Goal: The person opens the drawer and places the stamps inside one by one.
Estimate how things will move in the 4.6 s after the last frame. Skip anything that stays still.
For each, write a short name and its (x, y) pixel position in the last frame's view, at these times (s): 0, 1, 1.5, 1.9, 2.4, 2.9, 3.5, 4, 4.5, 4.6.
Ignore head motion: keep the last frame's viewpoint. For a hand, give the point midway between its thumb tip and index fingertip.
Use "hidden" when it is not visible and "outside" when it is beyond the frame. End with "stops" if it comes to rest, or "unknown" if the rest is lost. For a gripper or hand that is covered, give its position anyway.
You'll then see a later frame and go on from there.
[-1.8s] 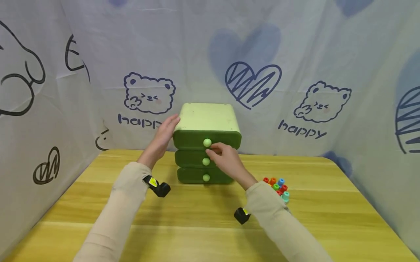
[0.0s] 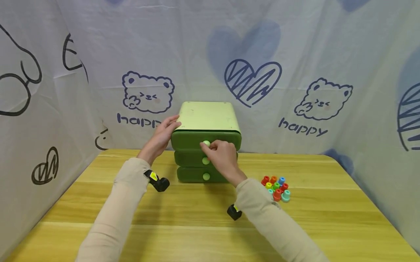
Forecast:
green drawer with round knob: (206, 140) (207, 147) (207, 151) (207, 155) (206, 158) (206, 160) stops
right hand: (203, 148) (204, 156) (204, 160) (203, 166) (204, 172) (203, 174) (205, 179) (221, 182) (244, 176) (250, 174)

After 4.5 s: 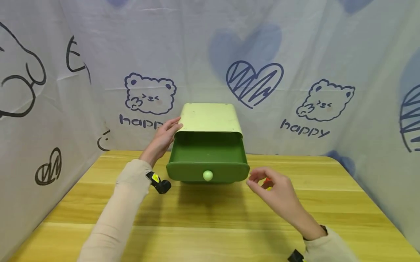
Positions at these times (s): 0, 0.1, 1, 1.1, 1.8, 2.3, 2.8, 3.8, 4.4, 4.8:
turquoise stamp: (288, 197) (288, 197) (288, 197) (288, 197) (288, 197) (288, 197) (289, 196) (278, 174) (265, 158) (256, 147)
right hand: (245, 177) (252, 175) (281, 180) (282, 181) (283, 191) (282, 193) (284, 192) (272, 172) (260, 158) (252, 148)

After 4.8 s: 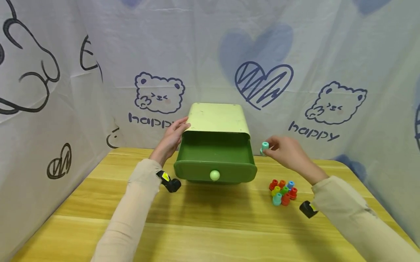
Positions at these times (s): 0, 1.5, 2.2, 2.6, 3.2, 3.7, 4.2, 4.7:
turquoise stamp: (264, 148) (230, 136) (214, 150) (212, 155) stops
right hand: (260, 149) (227, 137) (211, 150) (210, 154) (210, 154) (222, 144) (244, 137) (269, 149)

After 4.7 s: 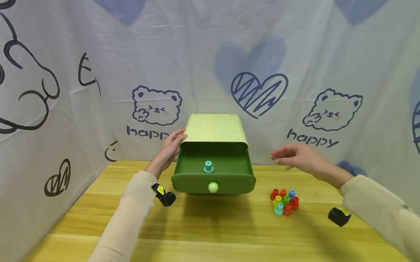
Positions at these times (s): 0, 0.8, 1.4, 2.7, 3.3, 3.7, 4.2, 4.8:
red stamp: (287, 210) (287, 210) (287, 210) (291, 210) (294, 198) (287, 194) (281, 185) (272, 164)
right hand: (267, 157) (283, 192) (283, 199) (285, 205) (285, 195) (280, 193) (275, 182) (267, 163)

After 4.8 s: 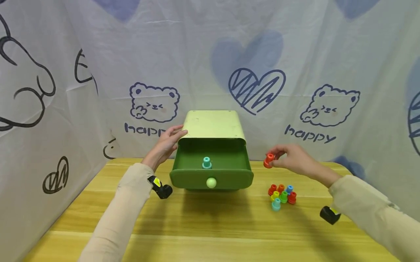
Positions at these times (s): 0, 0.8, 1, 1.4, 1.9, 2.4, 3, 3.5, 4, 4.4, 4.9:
red stamp: (269, 160) (254, 148) (250, 148) (239, 150) (230, 156) (222, 162) (219, 164) stops
right hand: (265, 159) (251, 148) (247, 148) (236, 150) (227, 155) (221, 161) (217, 160) (233, 146) (261, 156) (267, 181) (271, 195)

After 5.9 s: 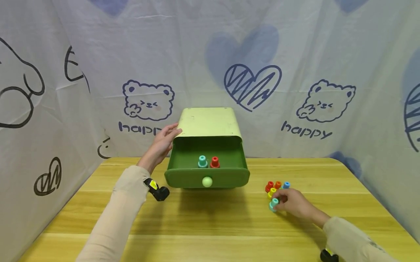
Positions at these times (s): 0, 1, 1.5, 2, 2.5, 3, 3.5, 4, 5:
turquoise stamp: (274, 205) (268, 188) (270, 168) (262, 154) (249, 151) (236, 149) (229, 156) (227, 161) (224, 162)
right hand: (267, 202) (261, 183) (263, 166) (257, 153) unknown

